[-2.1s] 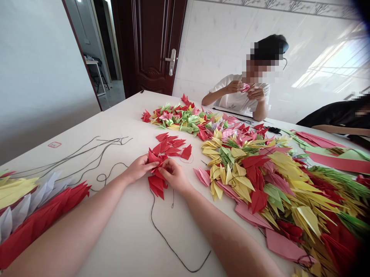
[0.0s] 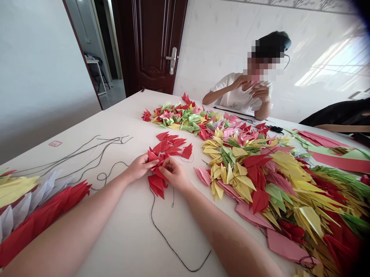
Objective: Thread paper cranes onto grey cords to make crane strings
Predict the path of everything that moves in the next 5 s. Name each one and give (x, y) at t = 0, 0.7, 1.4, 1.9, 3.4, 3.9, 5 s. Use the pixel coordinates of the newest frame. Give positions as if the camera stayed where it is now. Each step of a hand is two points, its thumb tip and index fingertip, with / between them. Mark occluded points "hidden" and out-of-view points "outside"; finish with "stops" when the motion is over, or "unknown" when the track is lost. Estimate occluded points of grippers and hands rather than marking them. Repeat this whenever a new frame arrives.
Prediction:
grey cord: (164, 239) (164, 238) (164, 239) (164, 239) (162, 234) (164, 238) (157, 227)
left hand: (161, 160)/(158, 163) (160, 165)/(158, 164) (160, 162)/(158, 164) (160, 160)/(152, 166) (161, 168)/(160, 164) (161, 161)/(158, 161) (157, 155)/(150, 162)
right hand: (159, 167)/(164, 169) (158, 168)/(166, 166) (162, 164)/(166, 167) (161, 164)/(166, 162) (166, 160)/(166, 161) (157, 169)/(162, 160) (159, 170)/(160, 157)

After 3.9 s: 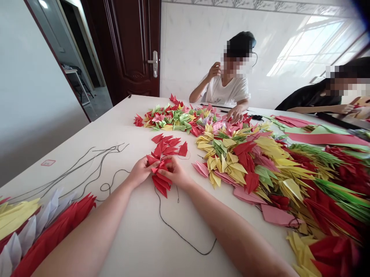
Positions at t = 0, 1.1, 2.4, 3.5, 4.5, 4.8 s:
bunch of threaded red paper cranes: (160, 173) (161, 169) (160, 167) (152, 165) stops
grey cord: (176, 232) (168, 224) (170, 226) (178, 227) stops
left hand: (161, 162)/(158, 163) (156, 157)/(151, 166) (156, 160)/(154, 162) (145, 154)/(145, 156) (150, 156)/(150, 158) (148, 155)/(148, 157)
right hand: (159, 170)/(162, 162) (160, 172)/(159, 159) (164, 161)/(163, 157) (155, 189)/(155, 176) (157, 180)/(151, 180) (162, 175)/(155, 175)

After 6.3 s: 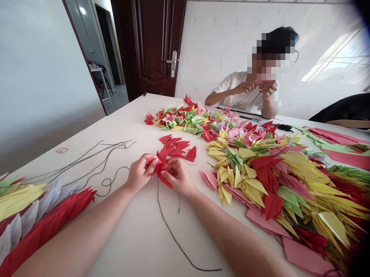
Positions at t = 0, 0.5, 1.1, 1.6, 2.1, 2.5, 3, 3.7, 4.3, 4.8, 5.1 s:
left hand: (156, 160)/(155, 160) (164, 164)/(155, 173) (163, 166)/(154, 174) (163, 165)/(154, 175) (162, 163)/(153, 173) (161, 163)/(154, 172) (160, 160)/(152, 169) (162, 162)/(156, 169) (161, 161)/(156, 169) (163, 162)/(160, 168) (162, 163)/(160, 169)
right hand: (162, 172)/(169, 166) (166, 172)/(169, 169) (163, 172)/(169, 174) (163, 173)/(169, 173) (164, 171)/(169, 171) (164, 170)/(170, 171) (166, 168)/(171, 168) (167, 166)/(170, 172) (165, 168)/(168, 174) (162, 172)/(168, 175) (162, 173)/(168, 176)

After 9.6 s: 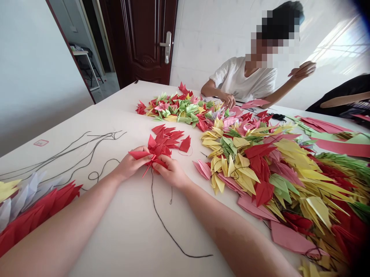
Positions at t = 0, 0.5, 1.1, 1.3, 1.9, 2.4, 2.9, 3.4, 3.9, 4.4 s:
right hand: (154, 163)/(160, 168) (155, 160)/(159, 166) (151, 165)/(161, 167) (152, 165)/(159, 167) (159, 156)/(161, 163) (152, 166)/(161, 167) (157, 157)/(162, 165) (155, 160)/(161, 165) (159, 155)/(162, 162) (156, 160)/(159, 161)

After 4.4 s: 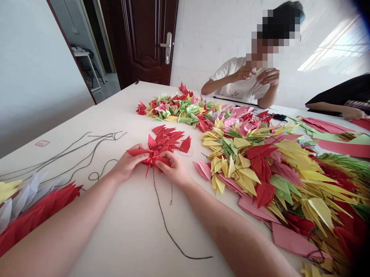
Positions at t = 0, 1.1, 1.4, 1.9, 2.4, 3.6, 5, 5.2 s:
bunch of threaded red paper cranes: (151, 157) (152, 156) (153, 156) (154, 154) (155, 156) (159, 153) stops
left hand: (150, 154)/(146, 155) (146, 155)/(146, 153) (142, 153)/(144, 151) (139, 151)/(142, 149) (145, 154)/(145, 154) (151, 153)/(150, 153) (135, 149)/(141, 147) (133, 148)/(138, 146)
right hand: (156, 161)/(159, 162) (162, 159)/(162, 158) (166, 157)/(163, 156) (168, 157)/(164, 155) (163, 156)/(162, 157) (171, 153)/(170, 151) (177, 153)/(173, 150) (179, 153)/(176, 151)

